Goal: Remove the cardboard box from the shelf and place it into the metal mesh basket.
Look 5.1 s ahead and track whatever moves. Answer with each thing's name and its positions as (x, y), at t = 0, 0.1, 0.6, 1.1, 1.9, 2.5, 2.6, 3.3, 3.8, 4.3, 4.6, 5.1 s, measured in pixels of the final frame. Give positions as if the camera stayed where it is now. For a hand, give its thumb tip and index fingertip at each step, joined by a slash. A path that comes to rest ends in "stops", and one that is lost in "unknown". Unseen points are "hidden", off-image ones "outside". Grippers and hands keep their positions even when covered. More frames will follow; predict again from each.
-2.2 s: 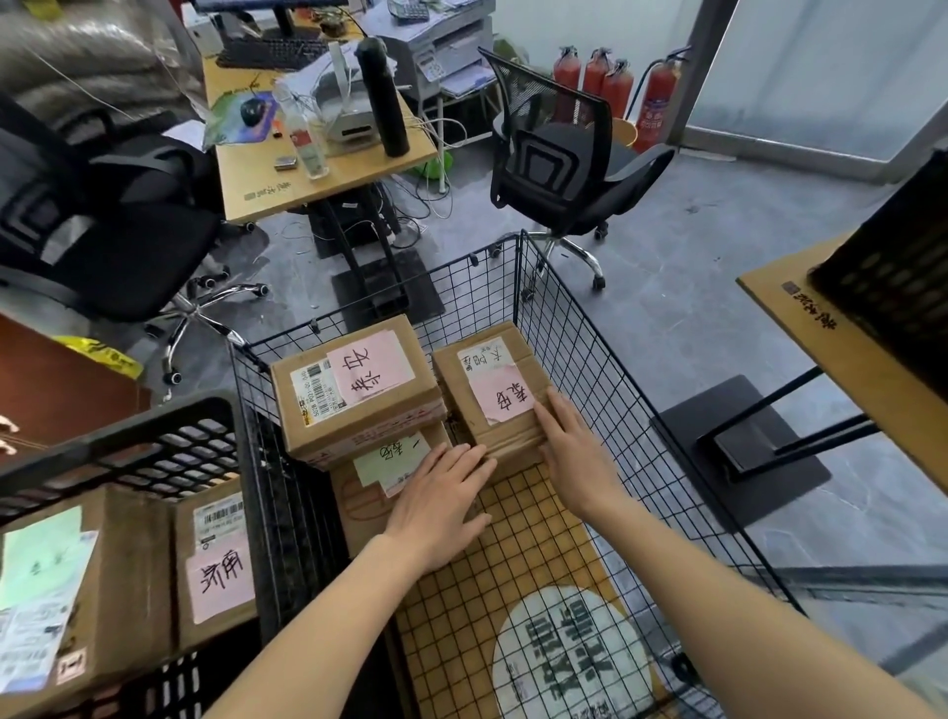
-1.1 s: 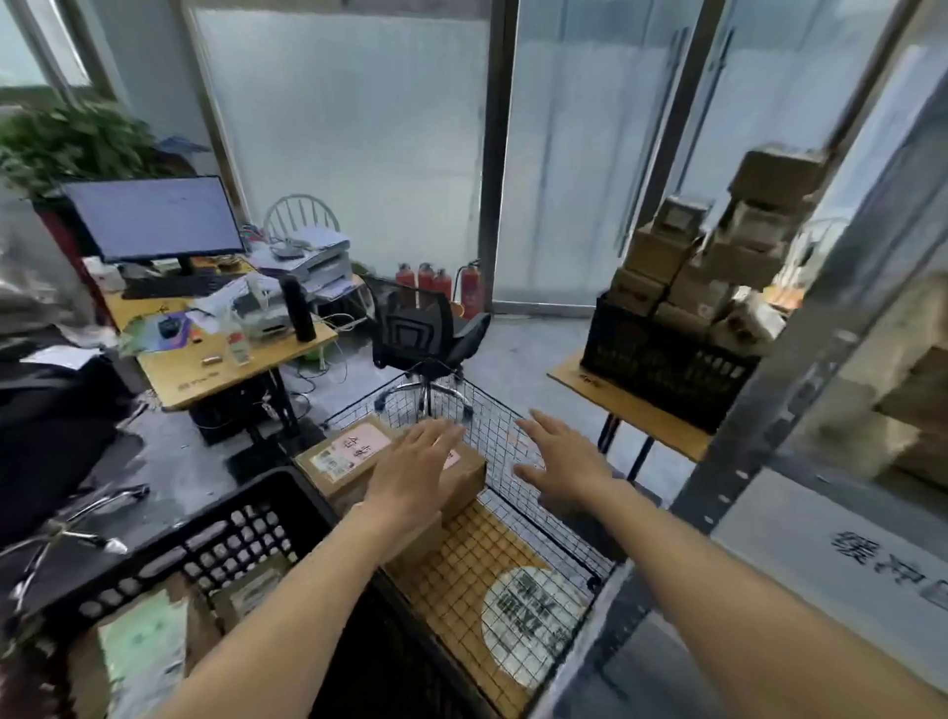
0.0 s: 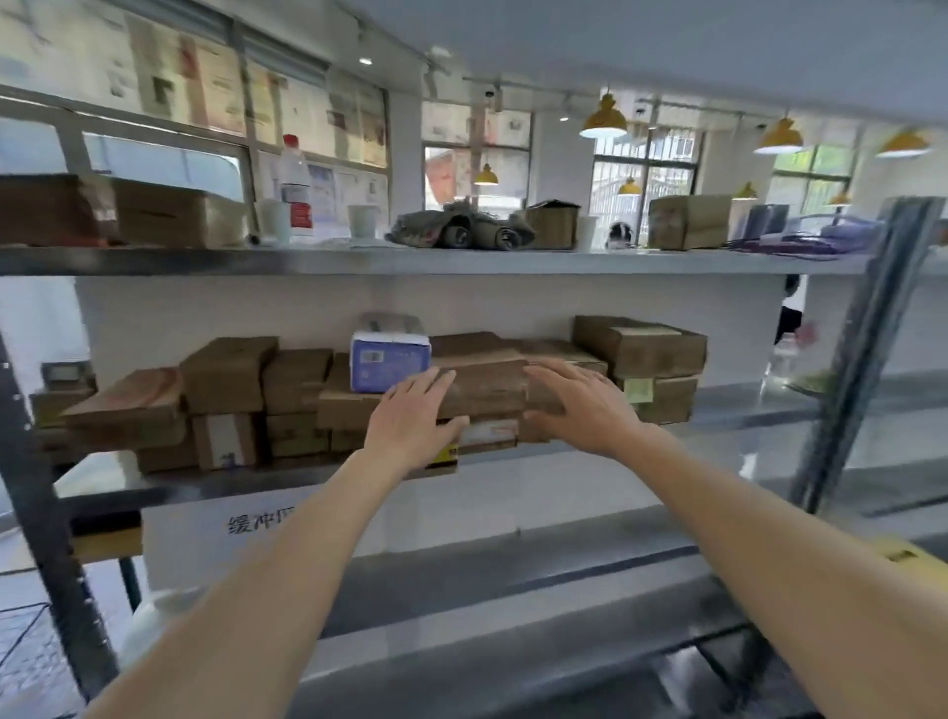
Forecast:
small cardboard box with green note: (683, 350) (683, 350) (683, 350) (683, 350) (683, 350) (689, 344) (690, 345) (745, 323) (754, 304) (713, 339) (638, 421) (373, 476)
left hand: (469, 412)/(450, 366) (537, 413)/(518, 368) (742, 413)/(722, 373) (745, 395)/(727, 367) (711, 385)/(683, 368) (707, 343)/(671, 332) (704, 337)/(671, 328) (753, 326)/(732, 317) (802, 305)/(727, 307) (767, 341)/(683, 337) (705, 424)/(620, 416) (401, 509)/(308, 463)
right hand: (527, 410)/(529, 361) (601, 414)/(603, 365) (792, 404)/(797, 369) (750, 361)/(752, 340) (699, 352)/(691, 335) (708, 352)/(701, 336) (709, 352)/(701, 336) (763, 341)/(754, 316) (795, 313)/(758, 292) (761, 343)/(729, 302) (676, 402)/(657, 385) (437, 457)/(407, 406)

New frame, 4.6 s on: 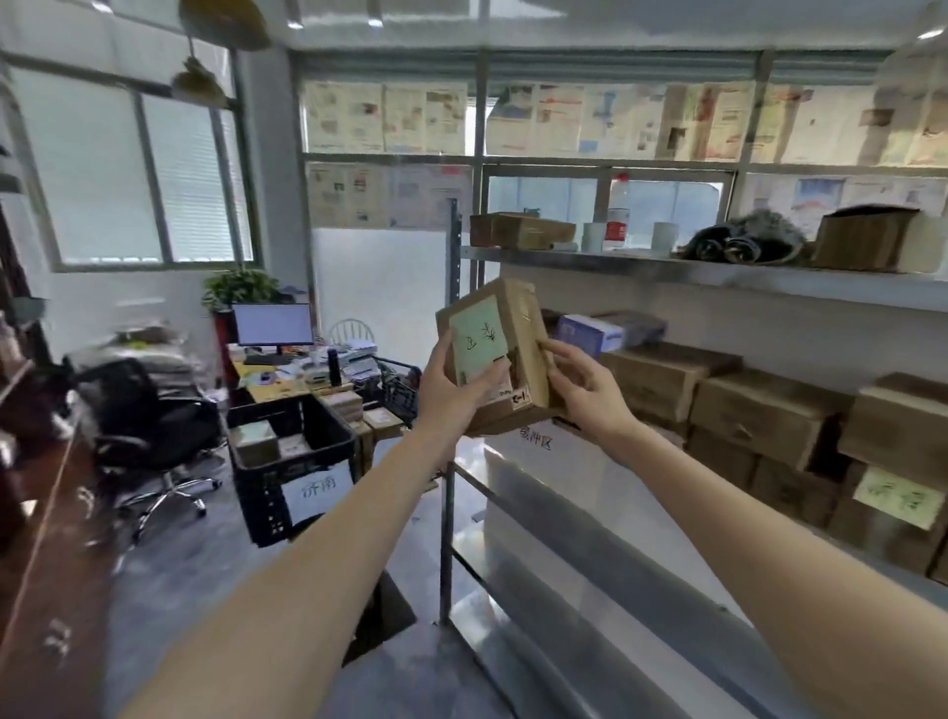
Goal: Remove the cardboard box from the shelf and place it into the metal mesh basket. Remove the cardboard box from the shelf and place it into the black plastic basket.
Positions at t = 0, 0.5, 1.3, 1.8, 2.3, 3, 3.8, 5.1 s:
small cardboard box with green note: (499, 356) (419, 340) (401, 331) (387, 332) (381, 361) (380, 402) stops
left hand: (505, 363)/(456, 331) (411, 349)/(384, 311) (393, 331)/(374, 311) (342, 330)/(333, 322) (333, 367)/(328, 362) (344, 388)/(339, 386) (353, 400)/(350, 391) (353, 376)/(350, 365)
right hand: (549, 365)/(537, 346) (445, 345)/(449, 319) (415, 324)/(419, 309) (393, 319)/(398, 311) (387, 349)/(389, 342) (382, 390)/(385, 386) (377, 405)/(378, 396) (372, 382)/(376, 371)

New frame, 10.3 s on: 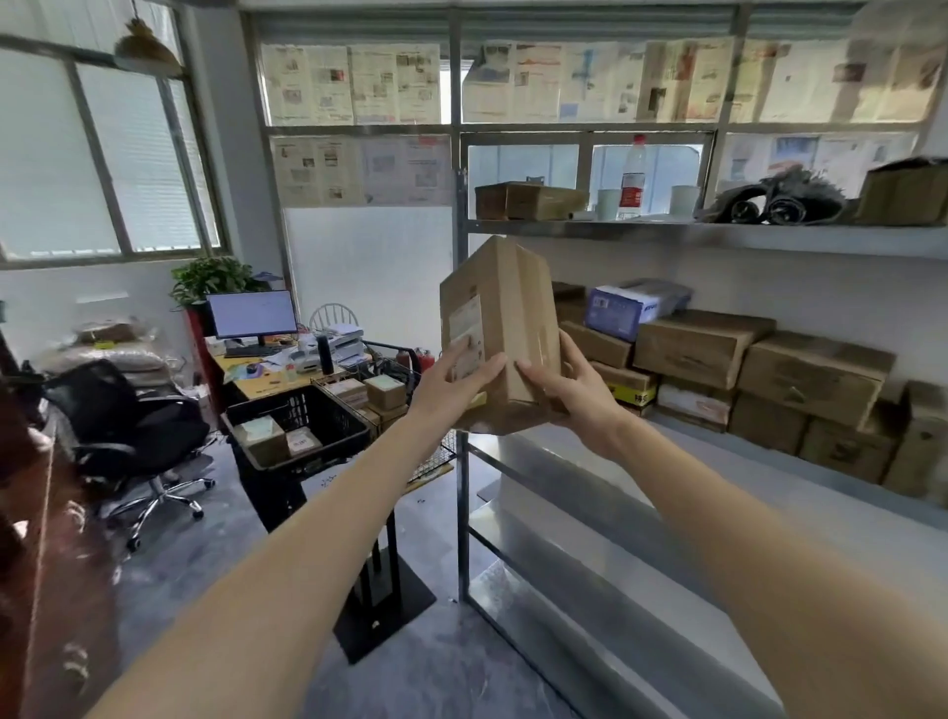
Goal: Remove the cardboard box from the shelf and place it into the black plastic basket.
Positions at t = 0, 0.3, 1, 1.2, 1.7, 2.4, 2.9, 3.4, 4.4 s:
Algn cardboard box with yellow note: (501, 335) (450, 332) (413, 328) (410, 324) (375, 307) (308, 321) (290, 347) (300, 393) (333, 452)
left hand: (501, 351)/(475, 338) (437, 370)/(421, 338) (382, 331)/(368, 318) (384, 326)/(375, 315) (364, 307)/(347, 301) (301, 329)/(279, 321) (285, 354)/(265, 349) (293, 397)/(275, 397) (331, 461)/(308, 461)
right hand: (521, 368)/(545, 334) (471, 348)/(491, 318) (433, 330)/(443, 311) (430, 323)/(437, 308) (392, 305)/(399, 294) (325, 328)/(330, 315) (311, 344)/(313, 343) (333, 406)/(330, 396) (339, 413)/(336, 400)

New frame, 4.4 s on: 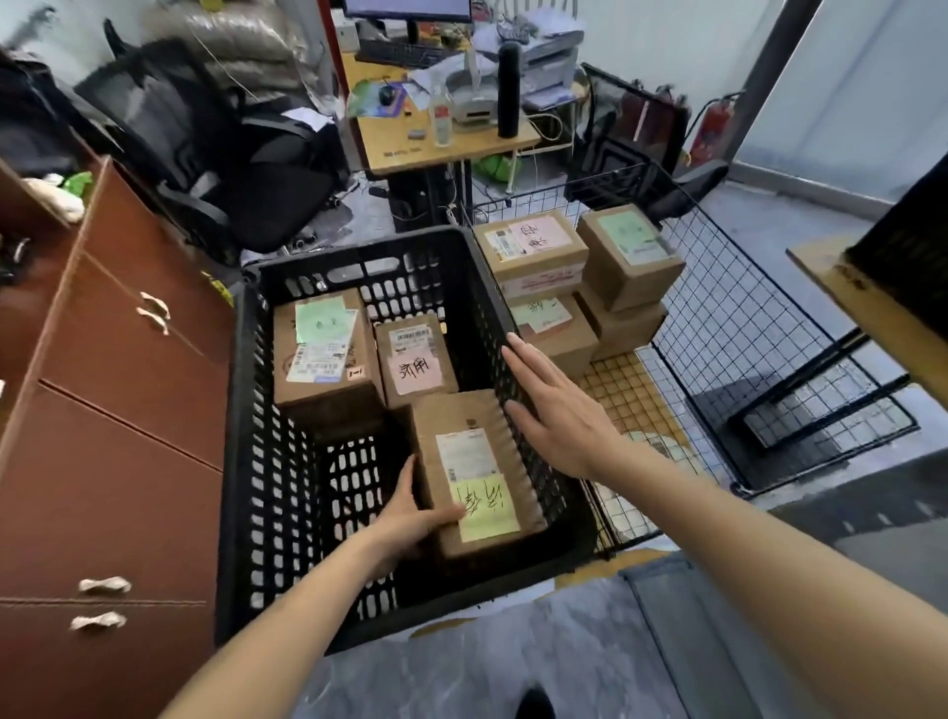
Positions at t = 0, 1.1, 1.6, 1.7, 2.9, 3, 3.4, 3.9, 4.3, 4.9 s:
Algn cardboard box with yellow note: (474, 471) (474, 489) (473, 494) (473, 494) hidden hidden hidden hidden hidden hidden
left hand: (463, 513)/(417, 456) (460, 472)/(414, 413) (436, 438)/(405, 373) (432, 422)/(400, 354) unknown
right hand: (508, 398)/(508, 342) (504, 400)/(502, 342) (508, 408)/(510, 345) (515, 417)/(518, 349) unknown

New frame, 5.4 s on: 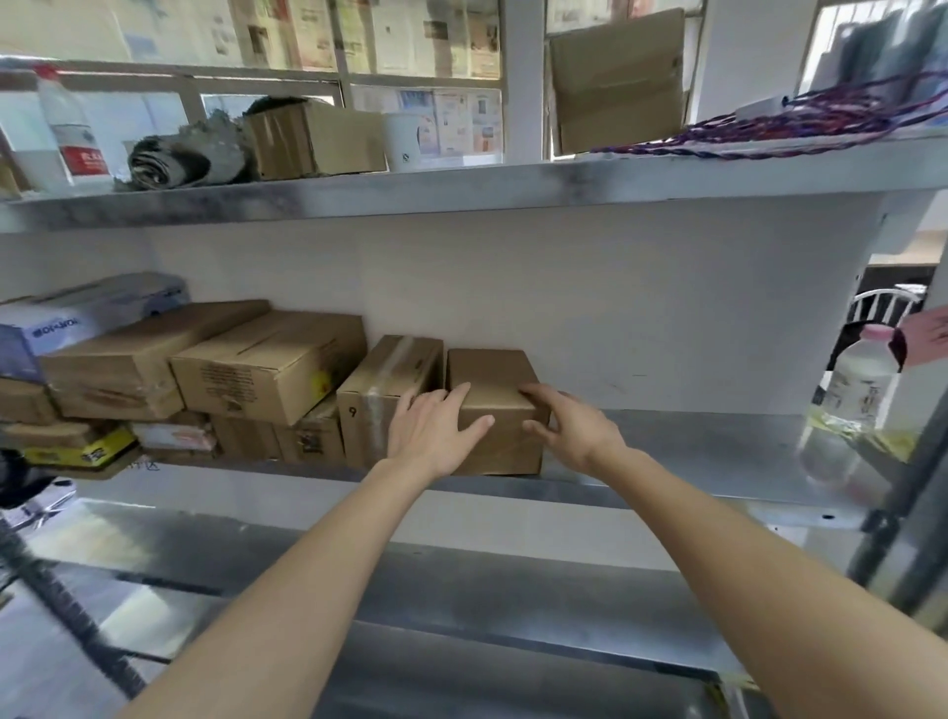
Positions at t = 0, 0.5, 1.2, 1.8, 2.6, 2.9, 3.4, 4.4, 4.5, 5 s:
cardboard box with pale note on white label: (493, 411) (493, 415) (505, 357) (333, 341) outside outside outside outside outside outside
left hand: (490, 412)/(465, 383) (488, 399)/(462, 387) (492, 385)/(450, 333) (243, 360)/(245, 324) outside outside outside outside outside outside
right hand: (523, 419)/(520, 386) (510, 409)/(516, 390) (534, 395)/(541, 350) (364, 392)/(369, 322) outside outside outside outside outside outside

